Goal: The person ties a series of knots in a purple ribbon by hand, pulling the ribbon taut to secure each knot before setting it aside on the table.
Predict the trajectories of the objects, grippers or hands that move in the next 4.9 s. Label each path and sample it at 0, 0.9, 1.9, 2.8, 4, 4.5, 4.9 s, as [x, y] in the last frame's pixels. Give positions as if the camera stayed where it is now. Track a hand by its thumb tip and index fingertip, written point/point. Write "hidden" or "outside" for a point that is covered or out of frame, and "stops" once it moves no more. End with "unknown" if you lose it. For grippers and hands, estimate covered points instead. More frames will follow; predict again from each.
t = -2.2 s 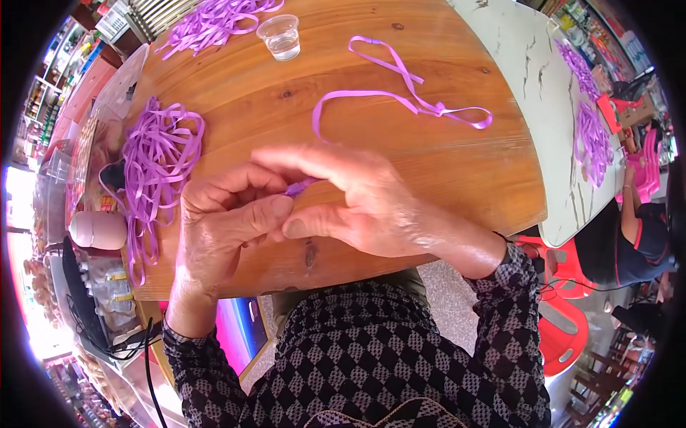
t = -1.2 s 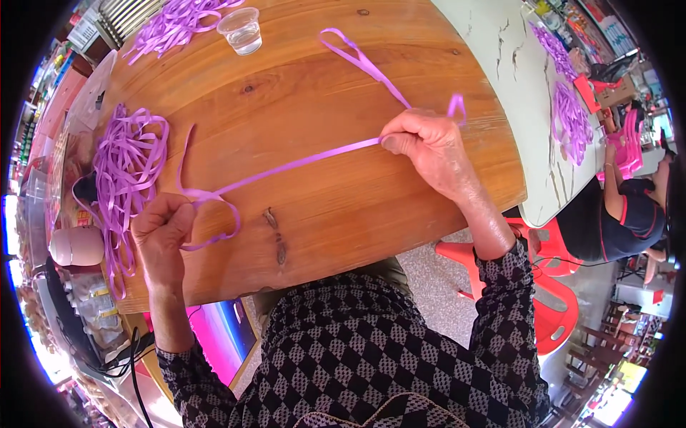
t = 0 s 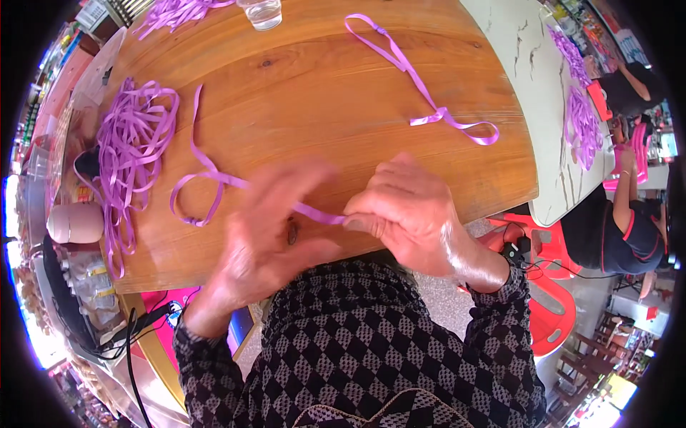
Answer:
purple satin ribbon: [227, 180] [225, 204] [230, 194] [227, 204] [230, 200] [269, 228] [230, 192]
left hand: [317, 218]/[312, 187] [344, 242]/[344, 214] [323, 227]/[321, 215] [321, 201]/[327, 203] [305, 230]/[301, 187] [260, 234]/[263, 183] [337, 247]/[325, 204]
right hand: [355, 217]/[362, 205] [341, 215]/[345, 205] [339, 209]/[334, 210] [338, 222]/[344, 203] [363, 219]/[372, 213] [369, 241]/[375, 233] [367, 227]/[373, 223]

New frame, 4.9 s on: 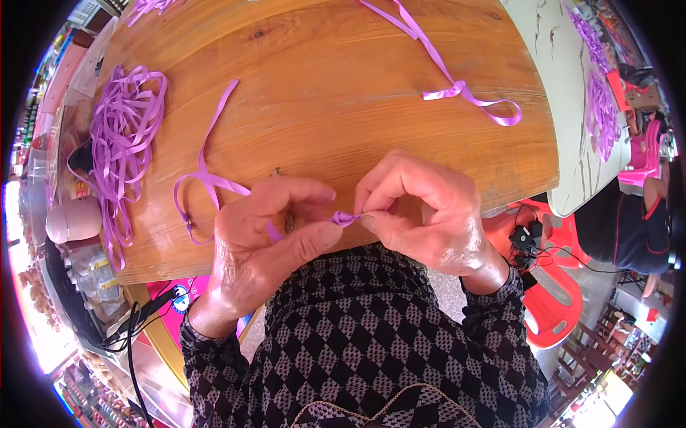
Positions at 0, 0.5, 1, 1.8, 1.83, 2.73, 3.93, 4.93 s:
purple satin ribbon: [214, 181] [216, 191] [215, 191] [214, 190] [214, 189] [219, 201] [213, 203] [216, 206]
looped purple satin ribbon: [437, 59] [437, 59] [437, 59] [437, 59] [437, 59] [368, 32] [360, 44] [360, 44]
left hand: [337, 240]/[324, 190] [334, 215]/[335, 201] [336, 215]/[339, 200] [339, 213]/[340, 203] [339, 212]/[340, 202] [354, 188]/[355, 181] [359, 198]/[360, 193] [372, 200]/[368, 190]
right hand: [373, 217]/[379, 214] [367, 207]/[373, 202] [368, 210]/[369, 181] [358, 208]/[361, 190] [358, 209]/[361, 190] [407, 46]/[394, 32] [383, 193]/[387, 177] [401, 186]/[402, 182]

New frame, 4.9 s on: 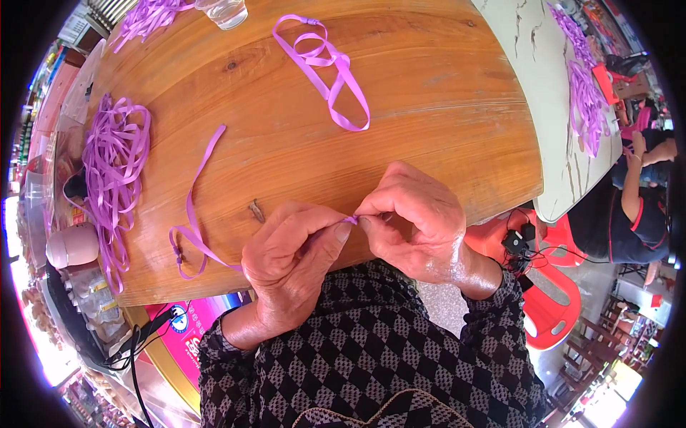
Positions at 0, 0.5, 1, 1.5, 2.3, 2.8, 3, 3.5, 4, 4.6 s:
purple satin ribbon: [197, 241] [197, 244] [197, 239] [198, 235] [200, 233] [200, 233] [199, 236] [195, 233] [194, 232] [230, 203]
left hand: [341, 228]/[337, 218] [342, 234]/[340, 226] [345, 231]/[344, 224] [341, 225]/[339, 222] [336, 240]/[337, 236] [328, 248]/[326, 247] [324, 244]/[322, 242] [328, 275]/[322, 269] [147, 212]/[143, 208] [234, 214]/[241, 211]
right hand: [370, 212]/[368, 210] [376, 214]/[373, 215] [374, 217]/[371, 217] [354, 242]/[351, 200] [350, 242]/[356, 226] [358, 255]/[369, 240] [347, 256]/[362, 237] [364, 288]/[373, 279] [240, 131]/[224, 125] [333, 131]/[333, 126]

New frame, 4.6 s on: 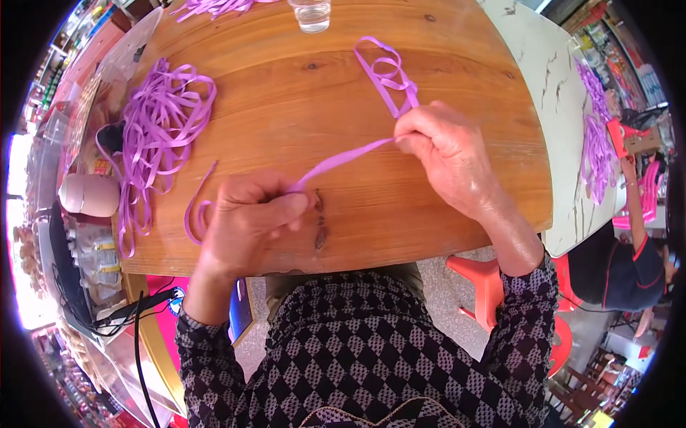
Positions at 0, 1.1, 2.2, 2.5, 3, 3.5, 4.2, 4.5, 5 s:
purple satin ribbon: [300, 185] [365, 218] [363, 209] [371, 203] [378, 200] [394, 207] [311, 161] [296, 114] [364, 144]
left hand: [305, 195]/[307, 195] [377, 252]/[374, 243] [364, 206]/[368, 211] [365, 197]/[369, 209] [374, 198]/[375, 208] [388, 198]/[394, 207] [291, 84]/[293, 59] [253, 42]/[268, 19] [400, 212]/[395, 190]
right hand: [402, 144]/[404, 140] [382, 208]/[387, 203] [373, 227]/[384, 194] [387, 226]/[396, 199] [391, 220]/[403, 205] [399, 221]/[406, 214] [417, 219]/[422, 215] [403, 213]/[411, 208] [405, 209]/[419, 202]

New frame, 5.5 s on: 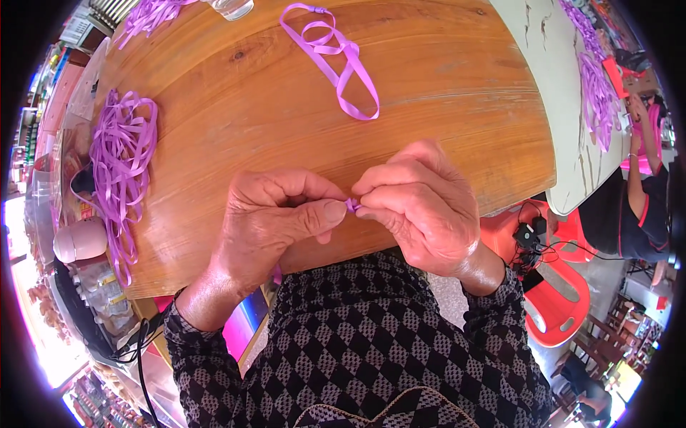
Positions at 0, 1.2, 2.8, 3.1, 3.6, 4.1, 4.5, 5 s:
purple satin ribbon: [352, 204] [349, 210] [333, 222] [337, 233] [334, 230] [249, 252] [305, 230] [341, 222]
left hand: [343, 207]/[343, 202] [342, 210]/[343, 209] [338, 251]/[338, 245] [327, 239]/[326, 237] [335, 269]/[328, 265] [112, 157]/[134, 174] [259, 194]/[229, 143] [322, 223]/[334, 221]
right hand: [366, 209]/[374, 198] [355, 234]/[353, 180] [362, 249]/[367, 240] [366, 248]/[376, 213] [367, 278]/[376, 269] [295, 298]/[258, 240] [326, 244]/[313, 219] [346, 227]/[332, 204]

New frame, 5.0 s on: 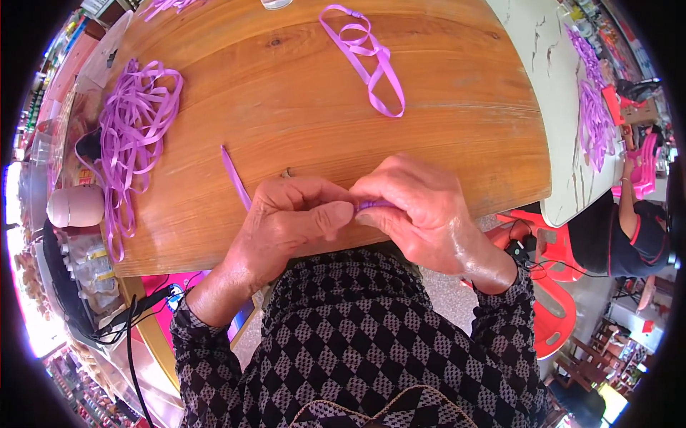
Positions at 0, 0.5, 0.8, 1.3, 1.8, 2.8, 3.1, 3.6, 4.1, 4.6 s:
purple satin ribbon: [364, 205] [357, 176] [340, 156] [326, 152] [360, 144] [305, 146] [339, 138] [334, 130] [317, 162] [301, 158]
left hand: [350, 203]/[357, 206] [225, 207]/[224, 200] [148, 201]/[145, 207] [108, 206]/[114, 211] [108, 209]/[112, 202] [121, 182]/[125, 154] [152, 146]/[150, 120] [180, 143]/[191, 121] [98, 187]/[106, 179] [97, 209]/[102, 199]
right hand: [367, 212]/[359, 187] [462, 168]/[466, 158] [525, 152]/[527, 144] [559, 144]/[554, 137] [559, 135]/[547, 125] [537, 135]/[538, 124] [496, 136]/[492, 128] [471, 132]/[456, 128] [577, 153]/[575, 150] [560, 149]/[554, 140]

